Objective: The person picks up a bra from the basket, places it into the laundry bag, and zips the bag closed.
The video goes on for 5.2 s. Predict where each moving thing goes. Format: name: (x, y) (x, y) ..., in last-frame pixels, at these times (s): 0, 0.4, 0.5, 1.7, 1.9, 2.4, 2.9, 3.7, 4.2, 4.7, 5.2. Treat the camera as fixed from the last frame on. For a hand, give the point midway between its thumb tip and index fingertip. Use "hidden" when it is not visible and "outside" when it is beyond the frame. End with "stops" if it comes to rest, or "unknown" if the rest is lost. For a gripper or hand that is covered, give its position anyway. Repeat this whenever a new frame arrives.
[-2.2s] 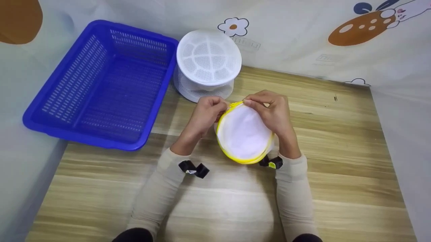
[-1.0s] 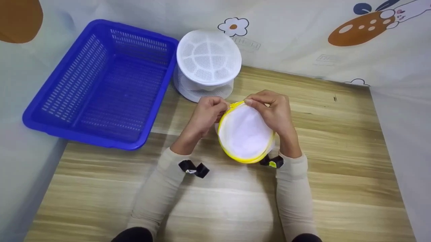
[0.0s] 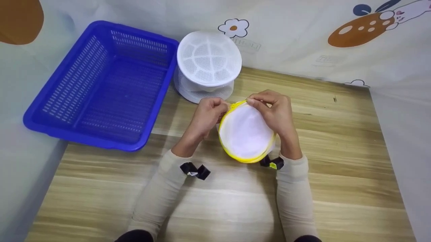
right hand: (245, 102) (234, 105) (234, 105) (241, 106) (245, 104) (249, 101) (248, 102) (237, 106) (241, 105) (244, 103) (244, 102)

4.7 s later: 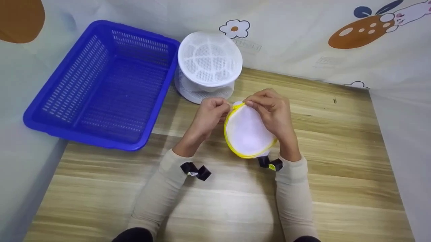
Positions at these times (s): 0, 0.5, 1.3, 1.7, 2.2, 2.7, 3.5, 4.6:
white mesh laundry bag with yellow zipper: (250, 130) (250, 130) (251, 128) (252, 127) (252, 126) (253, 125) (254, 122) (245, 129)
right hand: (245, 103) (245, 103) (248, 101) (250, 100) (254, 98) (256, 96) (261, 94) (236, 104)

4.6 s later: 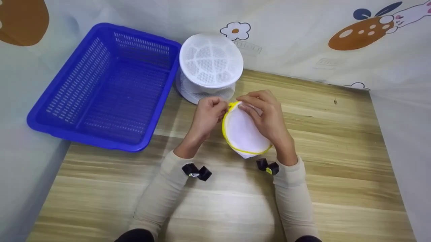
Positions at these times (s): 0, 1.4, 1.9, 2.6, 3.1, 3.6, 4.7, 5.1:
right hand: (237, 105) (243, 106) (246, 104) (248, 103) (249, 102) (250, 102) (257, 99) (258, 98)

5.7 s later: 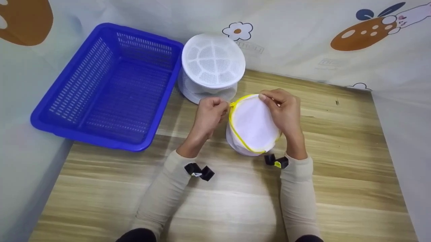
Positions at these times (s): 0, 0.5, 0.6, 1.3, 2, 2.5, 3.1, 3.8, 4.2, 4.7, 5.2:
white mesh laundry bag with yellow zipper: (254, 125) (246, 133) (245, 134) (247, 136) (252, 133) (252, 132) (253, 130) (247, 132) (243, 138) stops
right hand: (258, 96) (239, 104) (238, 106) (243, 108) (250, 105) (252, 103) (255, 101) (251, 103) (239, 109) stops

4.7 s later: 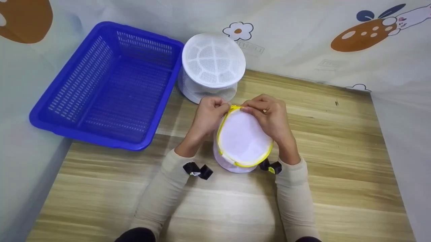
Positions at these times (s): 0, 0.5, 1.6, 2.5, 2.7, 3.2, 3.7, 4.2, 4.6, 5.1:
white mesh laundry bag with yellow zipper: (243, 138) (244, 138) (246, 136) (251, 131) (252, 131) (250, 130) (247, 133) (244, 139) (245, 139) (247, 137)
right hand: (241, 109) (242, 109) (246, 105) (256, 102) (257, 102) (253, 100) (244, 105) (239, 110) (242, 109) (246, 108)

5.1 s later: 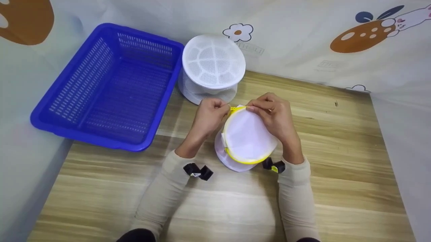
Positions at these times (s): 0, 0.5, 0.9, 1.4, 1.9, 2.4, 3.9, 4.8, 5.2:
right hand: (246, 109) (246, 108) (248, 107) (248, 107) (251, 105) (253, 104) (241, 111) stops

